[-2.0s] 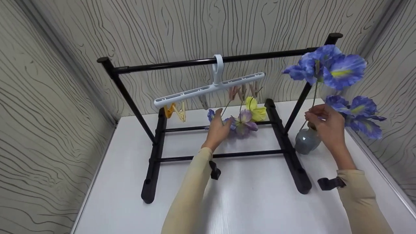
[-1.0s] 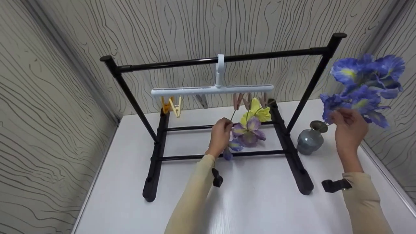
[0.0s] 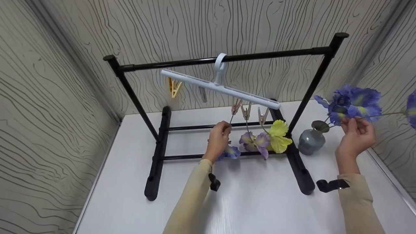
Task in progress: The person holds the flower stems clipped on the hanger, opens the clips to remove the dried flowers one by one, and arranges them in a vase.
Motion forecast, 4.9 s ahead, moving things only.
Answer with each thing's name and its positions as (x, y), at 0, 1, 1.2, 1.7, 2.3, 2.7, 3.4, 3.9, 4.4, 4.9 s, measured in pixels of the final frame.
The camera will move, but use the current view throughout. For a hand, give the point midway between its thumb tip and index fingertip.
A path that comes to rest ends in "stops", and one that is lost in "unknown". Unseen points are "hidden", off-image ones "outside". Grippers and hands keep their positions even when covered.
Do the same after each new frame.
blue artificial iris: (410, 110) (380, 137) (366, 140) stops
blue artificial iris: (230, 150) (229, 151) (229, 152) (230, 154) (228, 160) (230, 165) (227, 167) (222, 169) (186, 145) (183, 139)
left hand: (236, 133) (236, 134) (236, 135) (239, 136) (239, 138) (240, 139) (238, 141) (235, 145) (223, 143) (217, 145)
right hand: (358, 123) (332, 136) (324, 140) (278, 139) (252, 122) (245, 112) (243, 105) (244, 103) (233, 119) (239, 148)

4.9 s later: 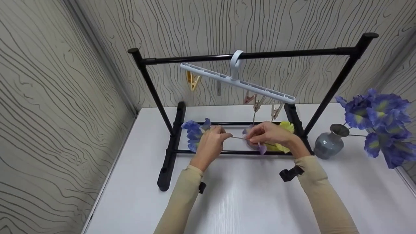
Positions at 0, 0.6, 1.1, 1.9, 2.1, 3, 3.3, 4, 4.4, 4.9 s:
blue artificial iris: (198, 134) (202, 125) (205, 117) (240, 86) (249, 81) (335, 62) (344, 62) (392, 72) outside outside
purple artificial iris: (255, 138) (255, 138) (255, 138) (255, 138) (255, 138) (255, 138) (255, 138) (280, 138) (277, 152) (266, 155)
left hand: (231, 142) (233, 143) (241, 141) (249, 139) (252, 138) (259, 129) (262, 129) (268, 131) (268, 136) (260, 137)
right hand: (253, 146) (253, 155) (254, 148) (276, 136) (281, 135) (315, 126) (324, 129) (340, 128) (359, 127) (377, 130)

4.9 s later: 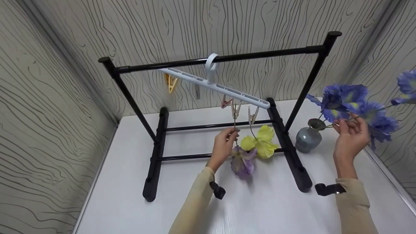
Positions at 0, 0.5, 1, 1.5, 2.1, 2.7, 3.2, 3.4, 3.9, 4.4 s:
blue artificial iris: (405, 91) (395, 111) (375, 132) (356, 132) (348, 137) stops
purple artificial iris: (242, 161) (241, 164) (241, 164) (242, 165) (242, 166) (244, 172) (244, 178) (244, 179) (243, 182) (245, 184)
left hand: (243, 137) (242, 143) (241, 144) (242, 146) (244, 147) (246, 149) (247, 152) (247, 152) stops
right hand: (348, 122) (342, 127) (331, 132) (328, 132) (284, 146) (250, 129) (246, 119) (246, 114) (246, 110) (239, 108)

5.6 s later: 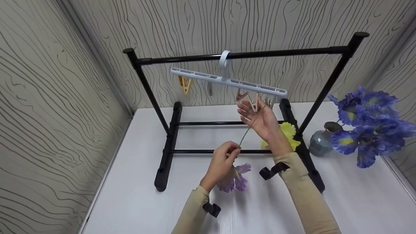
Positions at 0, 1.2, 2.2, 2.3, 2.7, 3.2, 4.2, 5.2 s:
purple artificial iris: (234, 177) (200, 140) (204, 146) (204, 147) (201, 150) (206, 142) (303, 80) (386, 85)
left hand: (245, 155) (232, 155) (235, 158) (235, 158) (235, 160) (240, 156) (257, 137) (272, 128)
right hand: (256, 106) (252, 166) (258, 166) (259, 165) (254, 166) (253, 157) (291, 126) (337, 123)

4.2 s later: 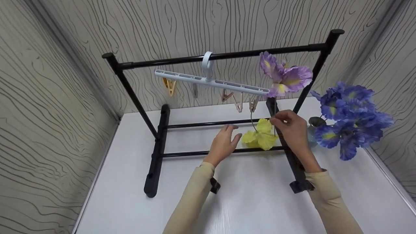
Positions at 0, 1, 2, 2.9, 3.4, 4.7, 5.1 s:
purple artificial iris: (285, 78) (362, 80) (414, 103) (374, 121) (363, 122) stops
yellow artificial iris: (261, 135) (261, 135) (270, 143) (254, 160) (251, 164) (258, 185) (245, 191)
left hand: (245, 136) (259, 126) (261, 132) (254, 135) (253, 137) (257, 153) (250, 161)
right hand: (277, 124) (320, 118) (351, 121) (330, 131) (301, 143) (248, 118) (253, 114)

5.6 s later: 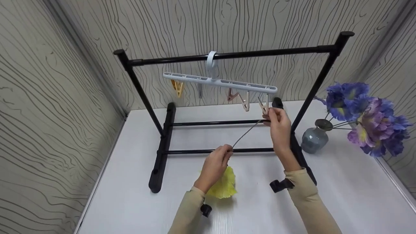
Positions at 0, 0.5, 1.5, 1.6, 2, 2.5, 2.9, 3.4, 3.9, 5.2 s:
yellow artificial iris: (223, 183) (196, 158) (181, 140) (182, 139) (188, 133) (229, 87) (305, 77) (322, 60) (366, 67) (380, 126)
left hand: (238, 158) (234, 154) (223, 151) (224, 151) (228, 151) (228, 151) (223, 150) (219, 148) (215, 149) (213, 151)
right hand: (273, 115) (271, 125) (239, 162) (239, 162) (241, 160) (258, 145) (278, 136) (308, 123) (333, 119) (334, 127)

